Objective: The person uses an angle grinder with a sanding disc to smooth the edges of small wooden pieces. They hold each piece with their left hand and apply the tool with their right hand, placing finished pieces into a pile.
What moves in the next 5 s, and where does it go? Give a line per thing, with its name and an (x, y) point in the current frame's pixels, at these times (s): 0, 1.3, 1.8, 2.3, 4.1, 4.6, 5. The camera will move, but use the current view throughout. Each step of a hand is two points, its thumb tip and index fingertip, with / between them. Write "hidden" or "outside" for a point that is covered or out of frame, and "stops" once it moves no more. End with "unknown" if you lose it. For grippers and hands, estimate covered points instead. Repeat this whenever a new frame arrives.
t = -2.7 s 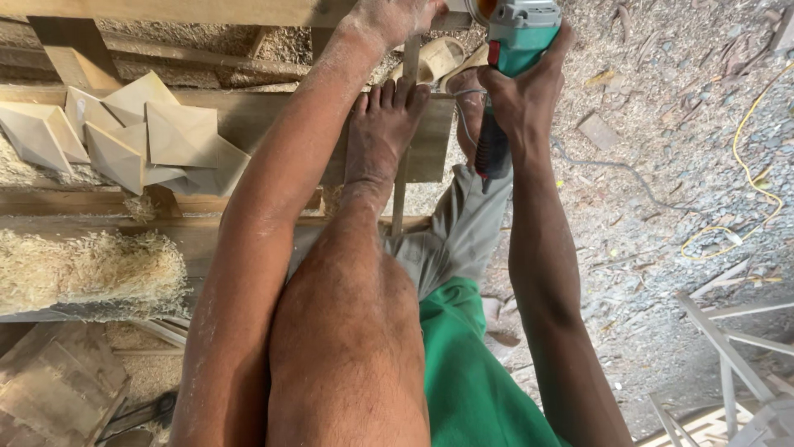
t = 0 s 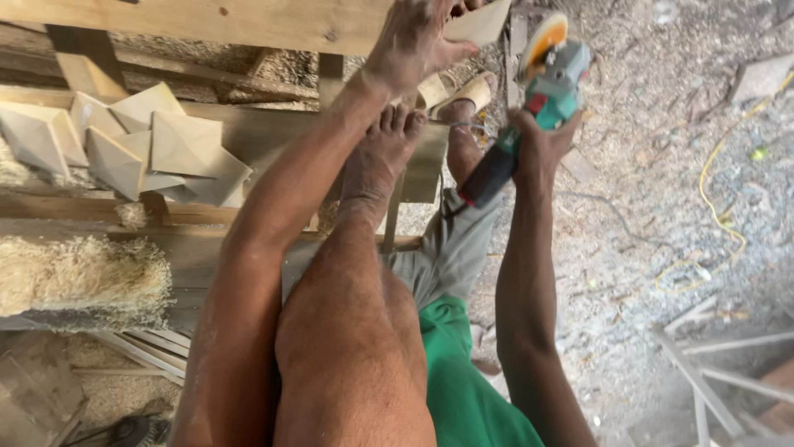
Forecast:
teal angle grinder with sanding disc: (536, 109) (501, 167) (540, 164) (490, 137) (579, 160) (562, 160) (502, 141)
faceted diamond-shaped wooden piece: hidden (238, 10) (479, 24) (454, 37) hidden hidden hidden
right hand: (516, 115)/(557, 97) (478, 171)/(523, 142) (507, 174)/(562, 149) (461, 164)/(524, 114) (536, 166)/(607, 143) (518, 169)/(587, 141) (468, 160)/(536, 112)

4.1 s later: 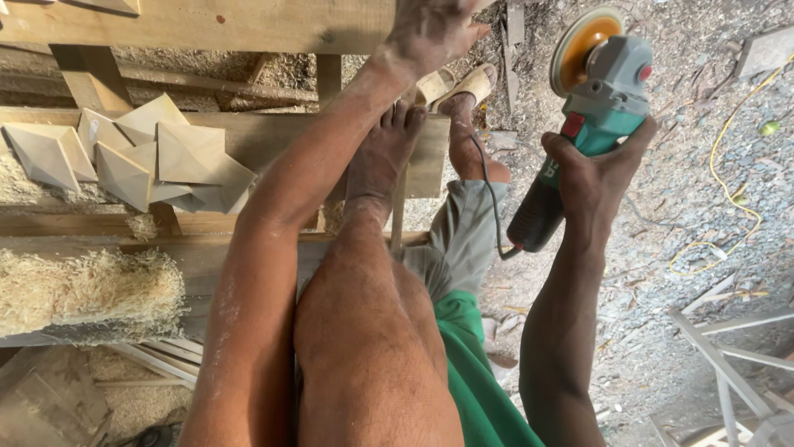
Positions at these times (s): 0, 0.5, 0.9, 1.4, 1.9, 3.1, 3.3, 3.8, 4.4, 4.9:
teal angle grinder with sanding disc: (593, 127) (575, 128) (513, 110) (491, 97) (495, 99) (568, 117) (526, 110) (485, 103) (489, 100) (577, 112)
faceted diamond-shaped wooden piece: hidden hidden hidden hidden hidden (474, 4) (454, 18) (461, 16) (468, 15) (475, 14)
right hand: (549, 136)/(622, 107) (529, 139)/(601, 106) (478, 132)/(548, 76) (464, 124)/(527, 61) (462, 118)/(526, 66) (524, 133)/(605, 87) (488, 131)/(561, 75) (457, 124)/(518, 68) (461, 123)/(519, 69) (535, 133)/(613, 87)

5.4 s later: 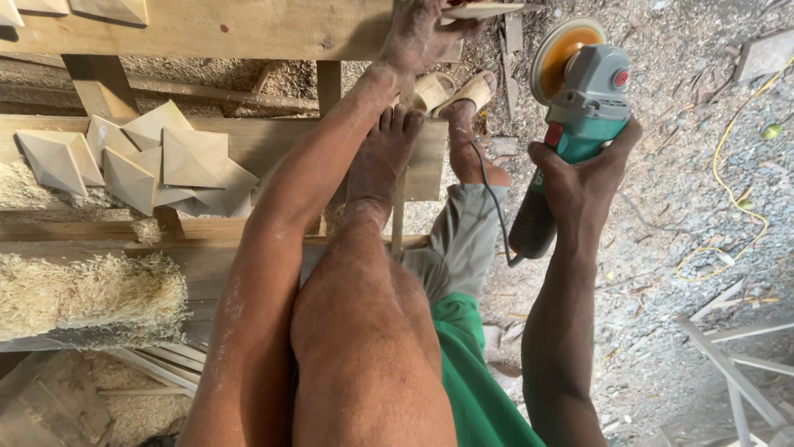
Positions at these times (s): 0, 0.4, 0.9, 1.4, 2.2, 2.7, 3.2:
teal angle grinder with sanding disc: (577, 134) (527, 119) (486, 108) (526, 109) (586, 131) (522, 143) (492, 141)
faceted diamond-shaped wooden piece: (481, 10) (460, 19) (458, 20) (457, 22) (448, 3) (341, 36) (265, 39)
left hand: (483, 28)/outside (459, 31)/(459, 9) (447, 31)/(450, 20) (454, 24)/(454, 14) (444, 31)/(435, 7) (353, 65)/(317, 15) (241, 45)/(235, 27)
right hand: (533, 145)/(607, 110) (490, 138)/(559, 88) (458, 132)/(518, 70) (490, 132)/(557, 75) (552, 143)/(620, 107) (507, 151)/(508, 122) (502, 134)/(488, 118)

